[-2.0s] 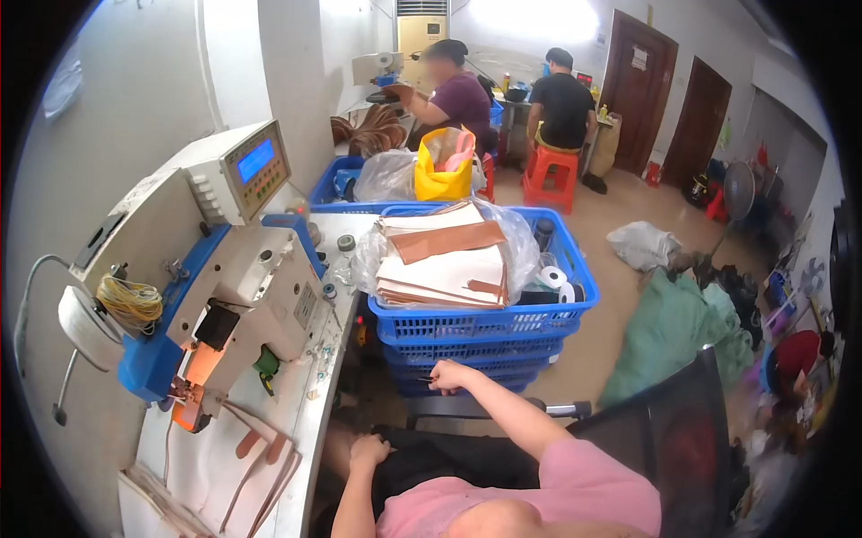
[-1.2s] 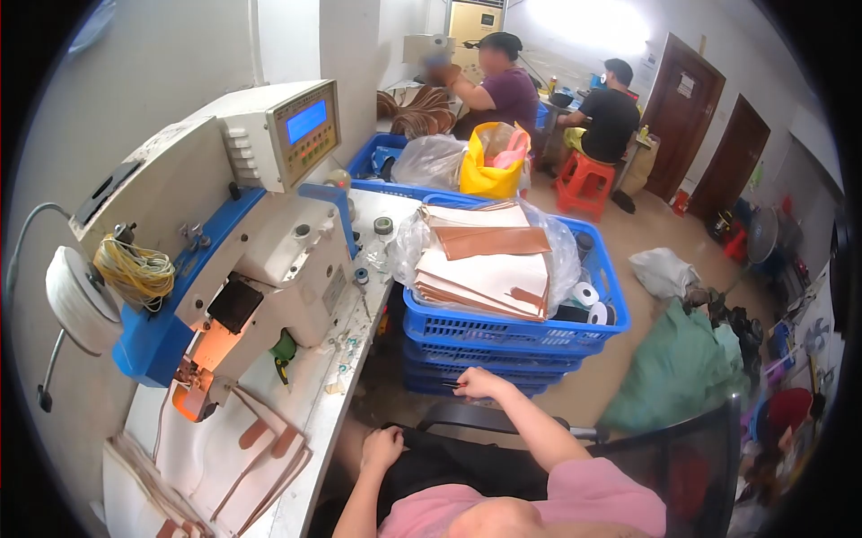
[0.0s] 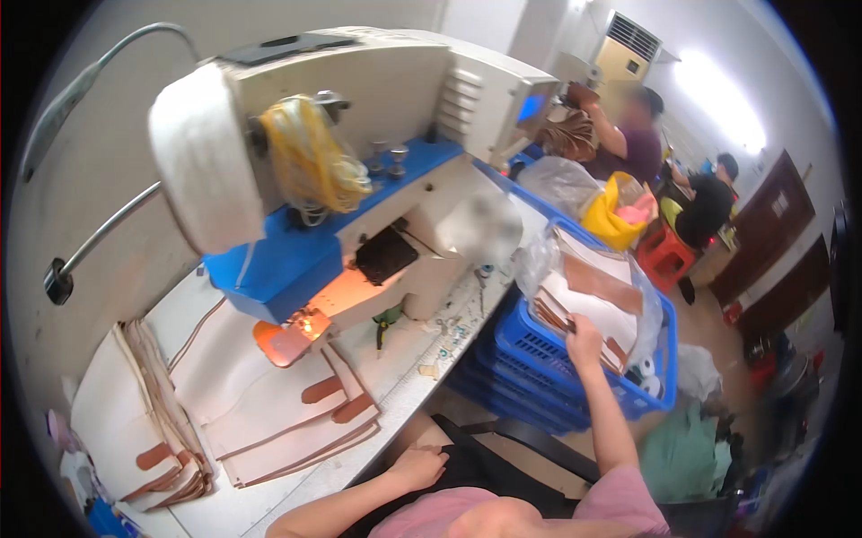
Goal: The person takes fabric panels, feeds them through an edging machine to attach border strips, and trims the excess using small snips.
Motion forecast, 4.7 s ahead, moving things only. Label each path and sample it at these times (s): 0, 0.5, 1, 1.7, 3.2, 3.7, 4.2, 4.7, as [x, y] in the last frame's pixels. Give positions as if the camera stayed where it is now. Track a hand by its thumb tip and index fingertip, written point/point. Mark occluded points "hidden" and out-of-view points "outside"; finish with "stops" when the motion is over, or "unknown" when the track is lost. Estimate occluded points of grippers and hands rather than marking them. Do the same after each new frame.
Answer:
small thread snips: [571, 325] [567, 331] [567, 330] [569, 331] [559, 327] [332, 411] [341, 416] [345, 421]
stack of brown-edged cream panels: [273, 403] [273, 403] [273, 403] [273, 403] [273, 403] [260, 384] [260, 385] [252, 389]
left hand: [442, 469]/[441, 460] [444, 441]/[452, 436] [443, 443]/[450, 438] [439, 450]/[446, 445] [297, 396]/[301, 394] [202, 369]/[194, 366] [207, 374]/[203, 366] [208, 411]/[201, 390]
right hand: [573, 326]/[570, 317] [564, 329]/[566, 330] [565, 330]/[567, 332] [566, 328]/[569, 329] [554, 318]/[552, 318] [333, 416]/[310, 384] [346, 421]/[319, 391] [353, 421]/[330, 401]

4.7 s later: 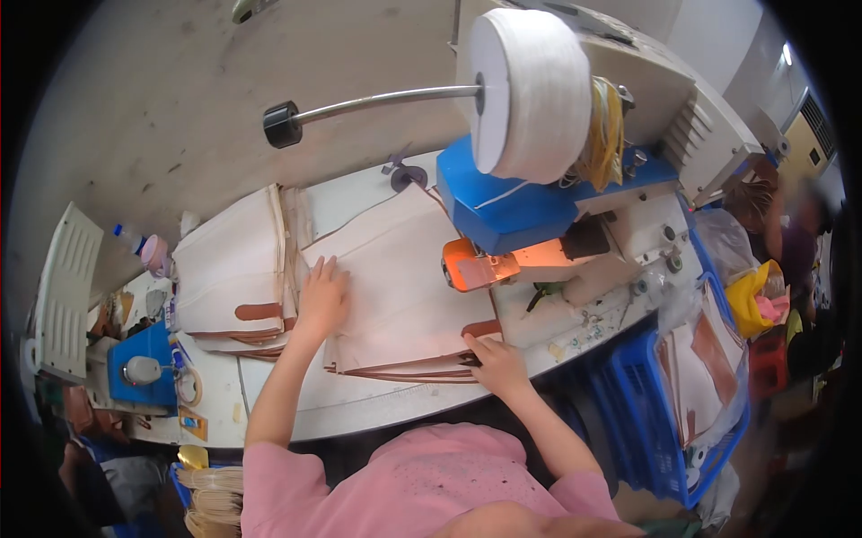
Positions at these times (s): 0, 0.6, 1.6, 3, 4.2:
small thread snips: [469, 359] [471, 375] [500, 345] [523, 302] [520, 286]
stack of brown-edged cream panels: [397, 293] [384, 297] [389, 231] stops
cream fabric panel with brown tab: [229, 266] [226, 269] [407, 361] [448, 355] [442, 342]
left hand: [342, 295]/[345, 274] [267, 305]/[258, 293] [439, 306]/[436, 296] [458, 285]/[477, 261] [461, 275]/[470, 262]
right hand: [474, 363]/[468, 336] [475, 373]/[466, 358] [479, 346]/[481, 348] [496, 293]/[502, 268] [497, 278]/[500, 261]

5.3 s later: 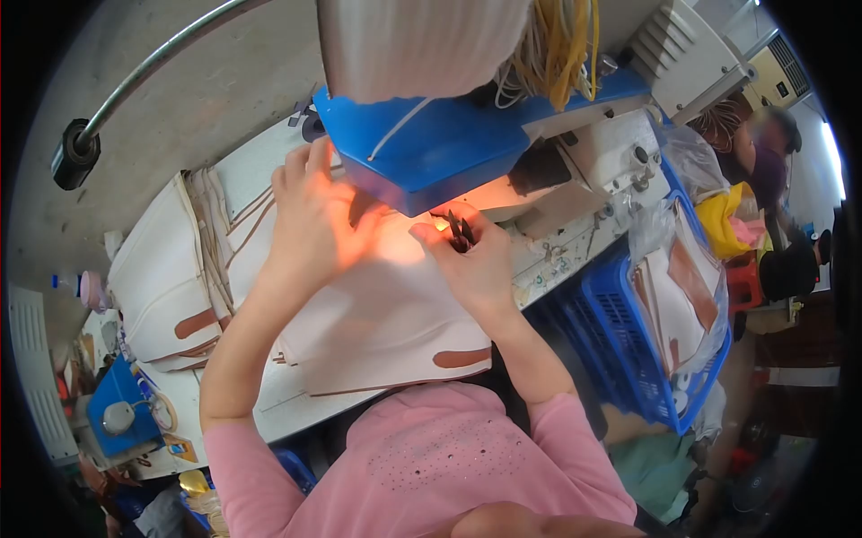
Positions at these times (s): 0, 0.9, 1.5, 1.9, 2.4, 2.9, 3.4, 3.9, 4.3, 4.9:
small thread snips: [459, 233] [457, 237] [462, 251] [478, 273] [489, 282] [466, 257] [459, 236] [458, 239] [457, 236] [472, 245]
cream fabric panel with brown tab: [377, 303] [363, 291] [365, 295] [370, 288] [374, 276] [354, 266] [340, 256] [333, 256] [331, 249] [323, 247]
left hand: [376, 201]/[369, 175] [392, 252]/[387, 242] [398, 252]/[385, 237] [387, 225]/[380, 214] [371, 178]/[368, 183] [348, 139]/[338, 142] [372, 249]/[391, 219] [376, 256]/[383, 220] [373, 251]/[379, 219] [415, 288]/[404, 238]
right hand: [416, 226]/[429, 218] [417, 227]/[425, 216] [426, 243]/[435, 221] [438, 270]/[447, 245] [455, 276]/[456, 273] [432, 240]/[435, 241] [427, 221]/[429, 213] [425, 224]/[429, 210] [425, 226]/[431, 209] [433, 235]/[435, 219]

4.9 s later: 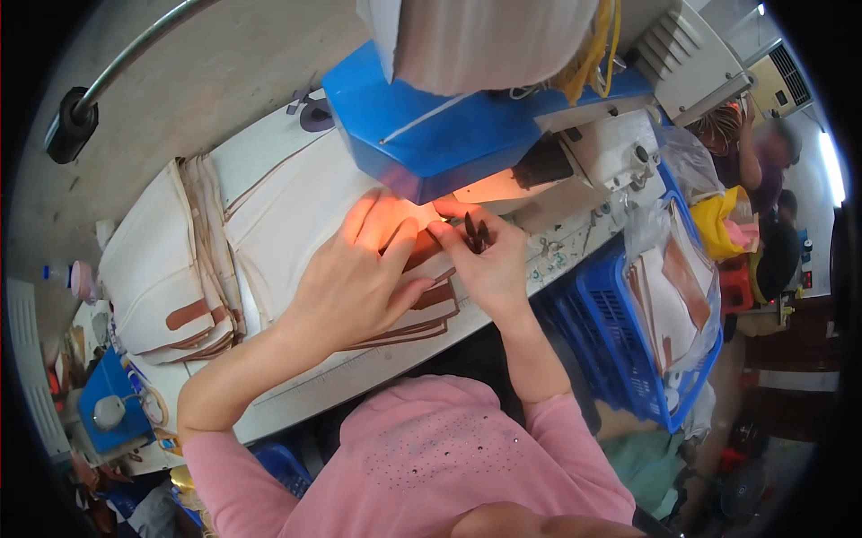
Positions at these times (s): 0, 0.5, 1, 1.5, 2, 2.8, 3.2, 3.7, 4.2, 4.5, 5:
small thread snips: [475, 237] [472, 229] [463, 226] [439, 255] [436, 254] [436, 259] [429, 224] [438, 261] [443, 293] [451, 283] [421, 279]
cream fabric panel with brown tab: [323, 235] [317, 229] [316, 223] [313, 224] [316, 222] [311, 225] [303, 232] [301, 235] [291, 249] [295, 248] [296, 232]
left hand: [418, 279]/[409, 227] [383, 268]/[399, 224] [378, 250]/[399, 218] [372, 242]/[393, 211] [370, 234]/[398, 206] [355, 223]/[378, 191] [347, 241]/[373, 201] [328, 267]/[347, 226] [319, 266]/[313, 230] [344, 271]/[345, 249] [312, 267]/[333, 239]
right hand: [437, 225]/[439, 210] [429, 219]/[432, 205] [429, 211]/[429, 204] [416, 236]/[419, 212] [416, 234]/[416, 209] [431, 273]/[435, 230] [442, 247]/[447, 215] [448, 271]/[443, 255] [443, 301]/[436, 286] [425, 276]/[420, 274] [394, 280]/[395, 271]

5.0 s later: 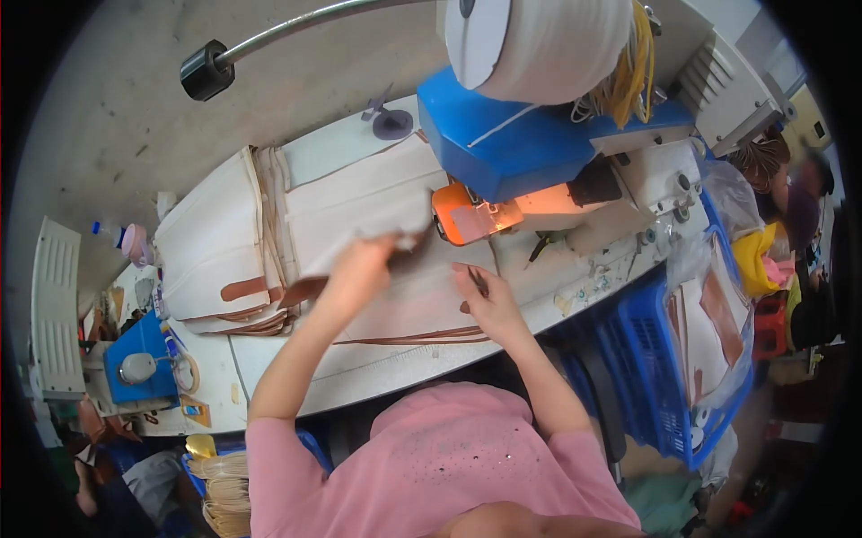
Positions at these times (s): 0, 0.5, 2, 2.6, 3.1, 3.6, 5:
small thread snips: [478, 281] [511, 292] [507, 277] [478, 304] [512, 298] [524, 256] [524, 242]
stack of brown-edged cream panels: [418, 296] [394, 254] [373, 261] [356, 183] stops
cream fabric panel with brown tab: [370, 222] [395, 250] [372, 253] [359, 188] stops
cream fabric panel with brown tab: [210, 238] [210, 238] [207, 238] [389, 305] [394, 325] [418, 310] [423, 298]
left hand: [378, 258]/[401, 236] [347, 201]/[334, 185] [229, 228]/[226, 237] [407, 220]/[396, 212] [427, 283]/[422, 275] [446, 236]/[465, 215] [465, 231]/[457, 210]
right hand: [455, 278]/[454, 273] [491, 293]/[497, 298] [487, 274]/[498, 260] [460, 306]/[468, 310] [495, 286]/[506, 266] [496, 240]/[497, 228] [499, 229]/[501, 210]

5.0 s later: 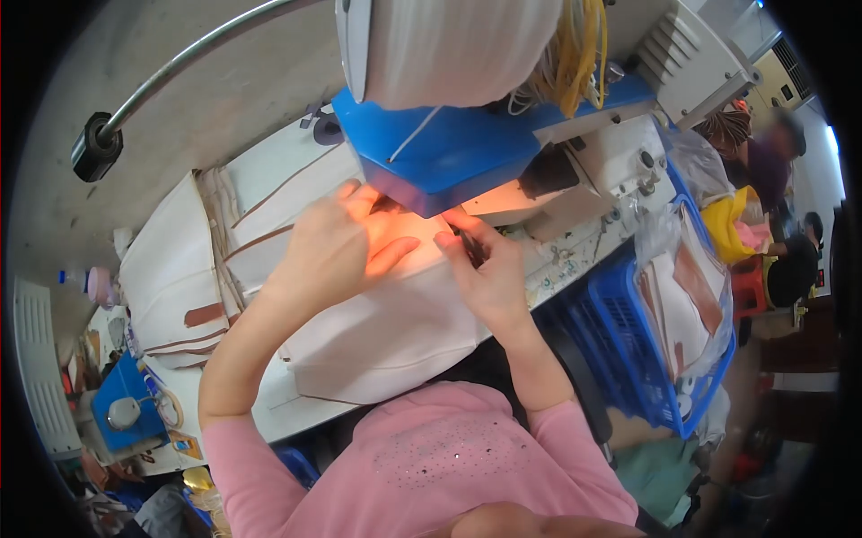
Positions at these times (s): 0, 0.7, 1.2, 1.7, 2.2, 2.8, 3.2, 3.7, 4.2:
small thread snips: [473, 247] [466, 231] [467, 234] [465, 236] [482, 279] [498, 291] [487, 271] [457, 229] [464, 239]
cream fabric panel with brown tab: [377, 312] [380, 293] [369, 291] [379, 286] [378, 291] [388, 286] [371, 268] [369, 265] [342, 256]
left hand: [406, 245]/[396, 222] [387, 223]/[387, 207] [410, 250]/[405, 240] [401, 248]/[399, 236] [403, 234]/[395, 226] [392, 184]/[395, 181] [366, 142]/[366, 139] [371, 148]/[367, 134] [400, 260]/[406, 230]
right hand: [443, 237]/[444, 215] [436, 222]/[443, 212] [436, 226]/[441, 213] [433, 226]/[438, 218] [444, 273]/[455, 249] [463, 285]/[466, 289] [452, 260]/[456, 266] [428, 218]/[442, 221] [433, 223]/[439, 217]

